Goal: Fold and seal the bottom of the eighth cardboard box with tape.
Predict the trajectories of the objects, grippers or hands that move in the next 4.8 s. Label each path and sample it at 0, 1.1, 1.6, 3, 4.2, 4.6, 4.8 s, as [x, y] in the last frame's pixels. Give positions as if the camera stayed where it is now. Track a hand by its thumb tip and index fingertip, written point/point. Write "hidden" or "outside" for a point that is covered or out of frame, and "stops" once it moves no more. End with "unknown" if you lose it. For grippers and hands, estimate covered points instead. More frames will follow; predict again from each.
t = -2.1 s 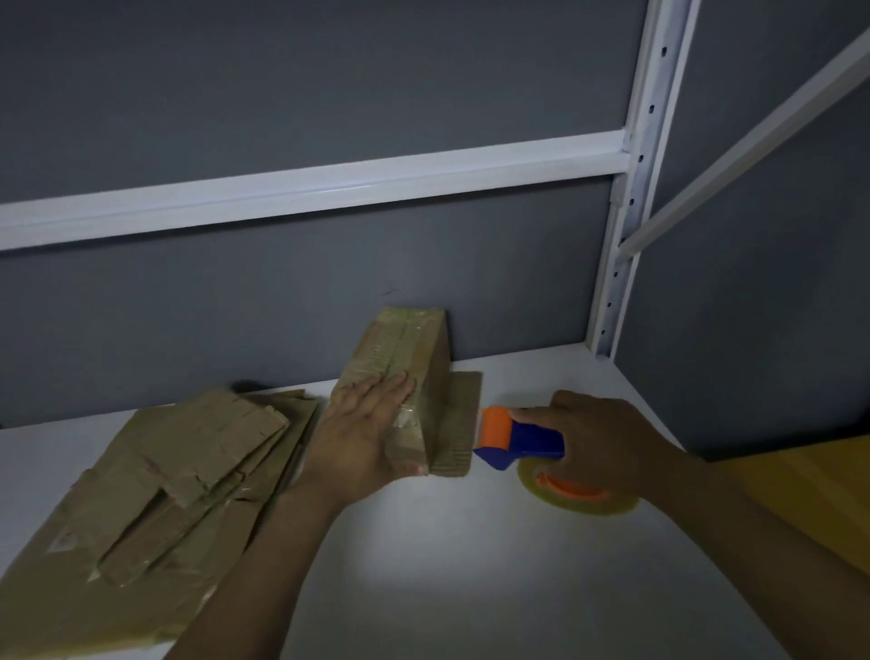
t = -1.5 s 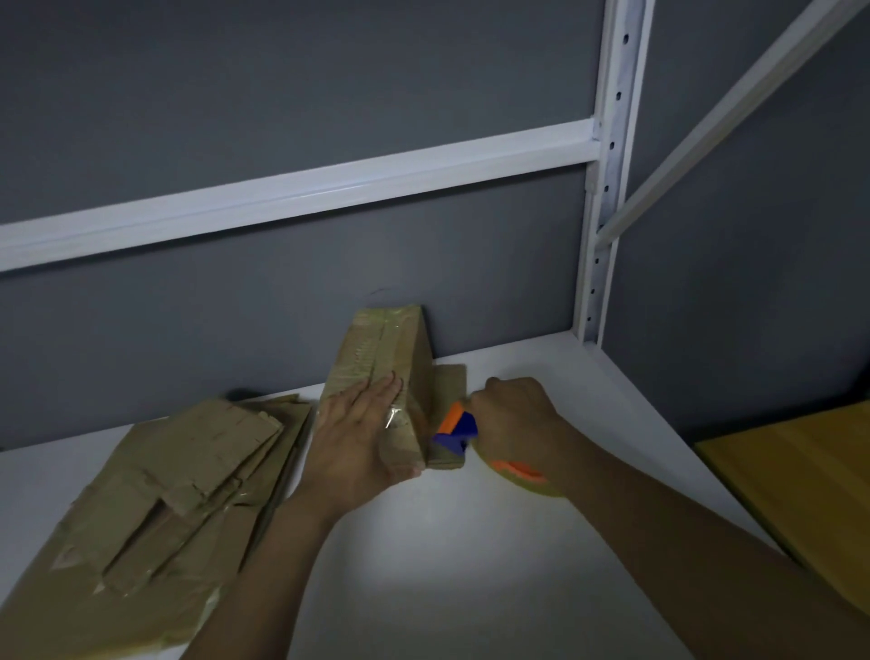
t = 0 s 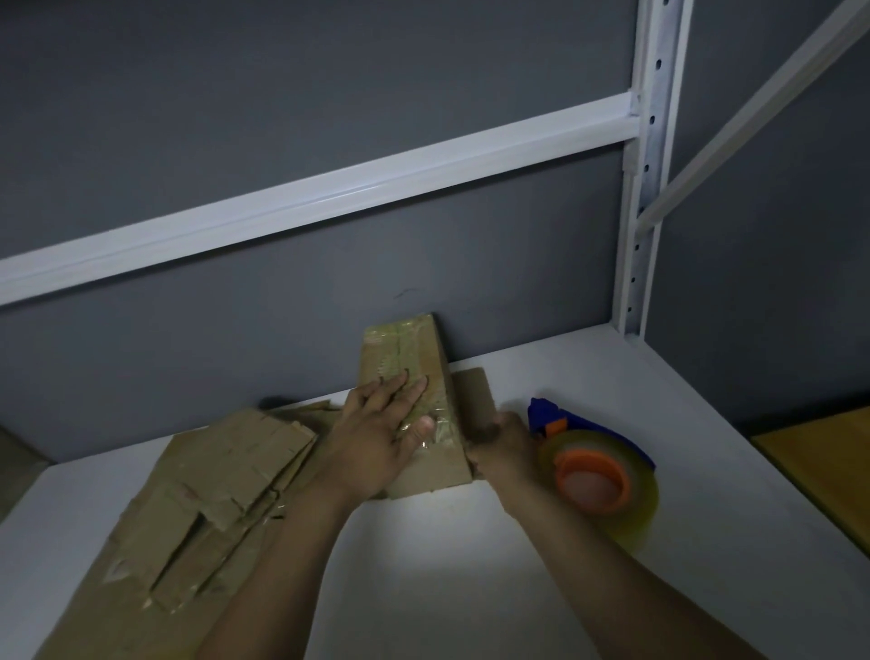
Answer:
blue and orange tape dispenser: [593, 469] [593, 469] [593, 469] [593, 469] [593, 469] [588, 475] [571, 469]
cardboard box with white 070 label: [412, 404] [406, 410] [395, 407] [387, 431] [399, 424] [415, 411] [402, 423]
left hand: [426, 418]/[420, 375] [376, 451]/[377, 402] [387, 433]/[377, 408] [367, 375]/[342, 354] [404, 449]/[366, 411] [422, 441]/[379, 409] [468, 434]/[448, 405]
right hand: [465, 435]/[473, 427] [451, 441]/[430, 399] [416, 409]/[441, 406] [409, 477]/[439, 409] [442, 429]/[426, 389] [609, 450]/[611, 441] [580, 449]/[595, 439]

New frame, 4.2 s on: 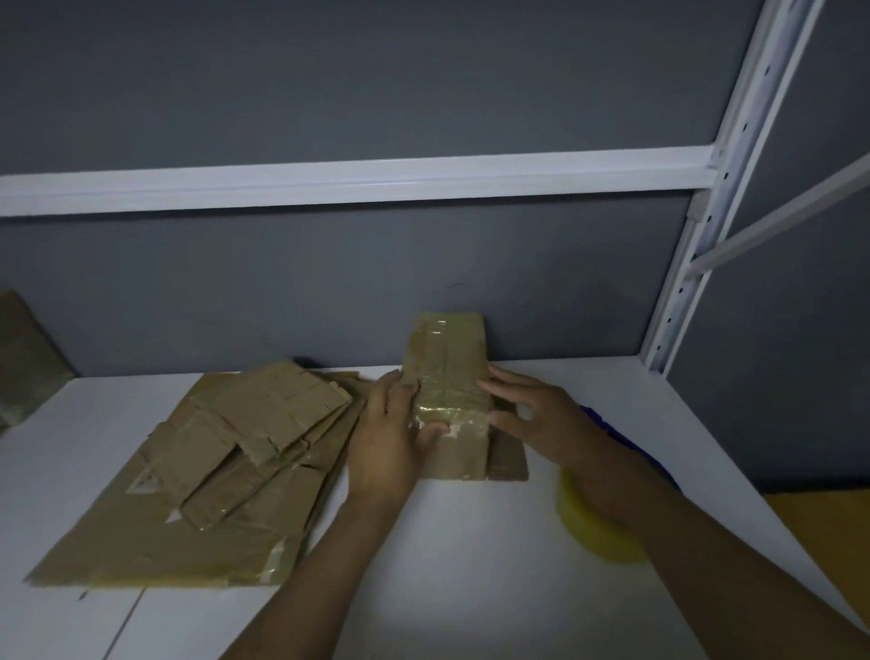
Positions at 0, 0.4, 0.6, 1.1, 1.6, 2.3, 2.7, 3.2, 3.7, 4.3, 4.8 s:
blue and orange tape dispenser: [612, 497] [612, 488] [607, 477] [595, 385] [550, 409] [548, 406] [601, 367] [568, 373] [538, 373] [524, 399] [537, 419]
cardboard box with white 070 label: [450, 399] [462, 391] [465, 395] [460, 390] [460, 390] [460, 390] [460, 390] [463, 370] [444, 360] [429, 358] [430, 362]
left hand: [443, 425]/[413, 383] [459, 422]/[425, 384] [517, 420]/[500, 390] [513, 411]/[503, 363] [450, 355]/[455, 365] [391, 375]/[406, 375] [420, 372]/[422, 389] [406, 381]/[411, 404] [456, 433]/[431, 365] [443, 435]/[430, 363] [439, 438]/[431, 369]
right hand: [487, 412]/[476, 374] [629, 468]/[631, 462] [606, 460]/[622, 453] [566, 391]/[580, 303] [528, 411]/[522, 325] [539, 414]/[521, 339] [582, 384]/[563, 312] [548, 393]/[523, 329] [513, 388]/[490, 328] [498, 419]/[480, 355] [504, 434]/[490, 375]

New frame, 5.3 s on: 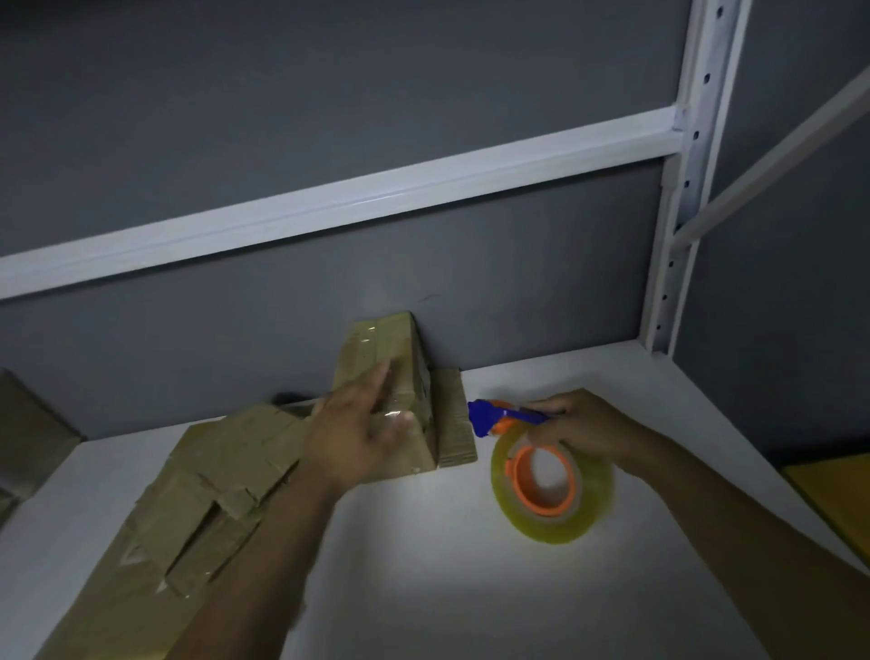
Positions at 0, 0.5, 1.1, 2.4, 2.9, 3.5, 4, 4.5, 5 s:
cardboard box with white 070 label: [389, 396] [401, 404] [395, 422] [384, 421] [412, 453] [404, 461] [400, 467] [383, 405] [402, 423]
left hand: [408, 412]/[385, 356] [434, 483]/[399, 413] [369, 478]/[380, 413] [372, 449]/[373, 416] [491, 452]/[497, 422] [392, 466]/[360, 370] [396, 458]/[343, 403] [348, 440]/[314, 406] [369, 475]/[336, 444]
right hand: [518, 438]/[511, 421] [440, 395]/[439, 386] [456, 433]/[420, 386] [421, 435]/[410, 407] [536, 393]/[494, 368] [442, 402]/[461, 362] [468, 415]/[480, 437] [455, 367]/[477, 360] [471, 454]/[477, 405]

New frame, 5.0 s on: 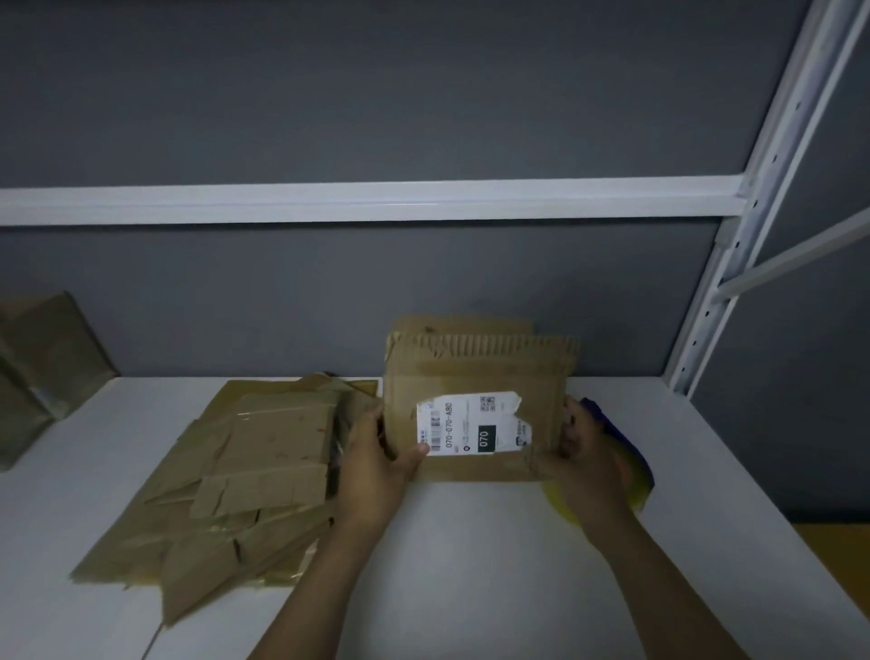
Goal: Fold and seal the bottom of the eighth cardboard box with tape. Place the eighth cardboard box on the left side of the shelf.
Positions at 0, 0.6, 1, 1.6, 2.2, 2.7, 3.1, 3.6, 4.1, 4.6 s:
cardboard box with white 070 label: [476, 401] [457, 435] [466, 444] [468, 436] [444, 373] [281, 363] [147, 404] [96, 414] [101, 389] [89, 372]
left hand: [428, 446]/[398, 414] [413, 398]/[382, 381] [384, 387]/[396, 367] [414, 442]/[370, 363] [399, 418]/[354, 364] [116, 409]/[51, 344] outside outside outside outside
right hand: [526, 442]/[539, 400] [520, 422]/[521, 382] [536, 389]/[518, 362] [537, 427]/[541, 375] [516, 376]/[531, 343] [262, 361]/[277, 340] [76, 383]/[113, 342] [63, 377]/[108, 329] [8, 408]/[49, 339] [43, 400]/[78, 393]

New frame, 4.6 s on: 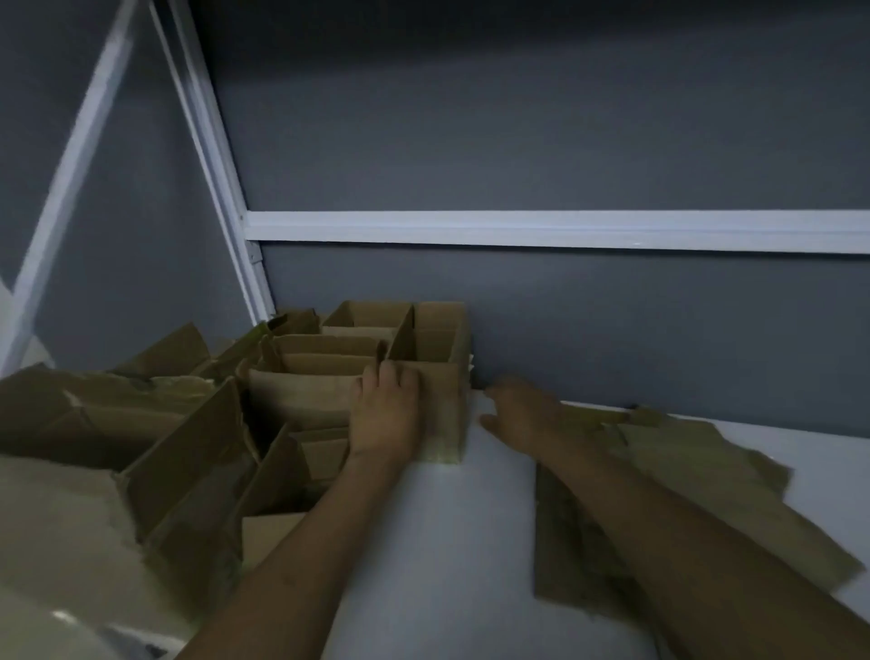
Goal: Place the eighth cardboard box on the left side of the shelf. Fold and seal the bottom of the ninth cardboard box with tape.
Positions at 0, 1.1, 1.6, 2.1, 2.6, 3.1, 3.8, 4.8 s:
small plain cardboard box: [680, 469] [679, 487] [716, 480] outside outside outside outside outside
left hand: [415, 393]/[409, 367] [662, 509]/[614, 489] [641, 446]/[647, 446] [858, 417]/[812, 380] outside outside outside outside
right hand: [475, 407]/[484, 402] [728, 557]/[705, 534] [798, 510]/[770, 506] outside outside outside outside outside

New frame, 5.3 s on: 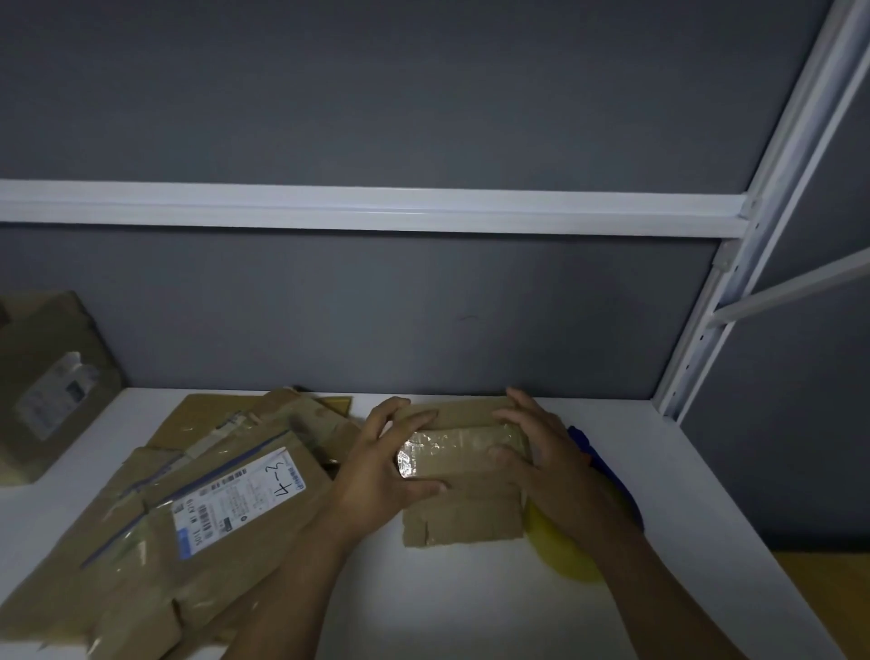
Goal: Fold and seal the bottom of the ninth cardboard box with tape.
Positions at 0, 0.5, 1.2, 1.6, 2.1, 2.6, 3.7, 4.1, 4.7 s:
blue and orange tape dispenser: [582, 514] [582, 514] [585, 506] [589, 406] [557, 405] [550, 406] [556, 416] [555, 412] [540, 414]
small plain cardboard box: [462, 469] [473, 494] [492, 487] [491, 486] [486, 470] stops
left hand: [444, 494]/[435, 417] [456, 508]/[449, 418] [494, 477]/[477, 433] [491, 478]/[473, 425] [463, 331]/[493, 366] [480, 354]/[483, 358] [429, 407]/[436, 419] [418, 406]/[427, 426] [430, 425]/[417, 419]
right hand: [491, 442]/[489, 414] [501, 444]/[484, 433] [607, 495]/[625, 506] [601, 392]/[631, 383] [563, 399]/[589, 371] [546, 405]/[548, 341] [553, 410]/[522, 367] [544, 412]/[506, 377] [530, 410]/[486, 381]

